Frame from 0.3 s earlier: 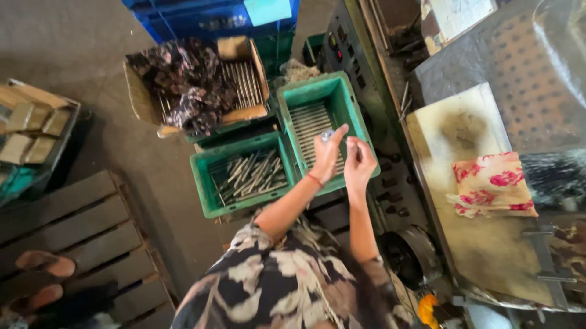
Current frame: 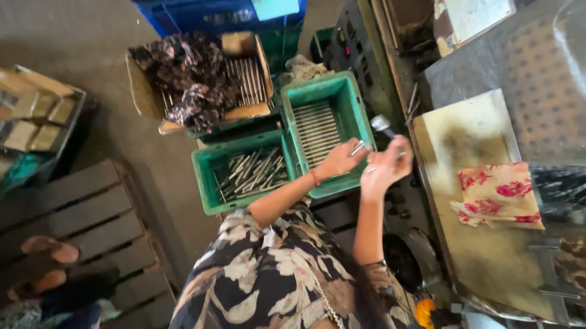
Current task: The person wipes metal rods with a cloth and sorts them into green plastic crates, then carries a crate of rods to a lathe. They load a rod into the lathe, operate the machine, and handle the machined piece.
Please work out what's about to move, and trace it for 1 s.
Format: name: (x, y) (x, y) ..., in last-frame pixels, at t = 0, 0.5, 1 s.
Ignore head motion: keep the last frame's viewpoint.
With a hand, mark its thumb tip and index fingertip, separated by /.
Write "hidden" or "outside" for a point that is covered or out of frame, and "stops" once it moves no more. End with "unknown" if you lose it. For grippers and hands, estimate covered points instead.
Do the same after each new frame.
metal gauge tool with round head: (388, 132) (408, 193) (397, 210)
short metal rod: (357, 148) (300, 158) hidden
left hand: (367, 149)/(357, 150) (300, 158)/(302, 158) (271, 161)/(271, 162)
right hand: (397, 142)/(396, 141) (415, 202)/(416, 199) (405, 219)/(406, 215)

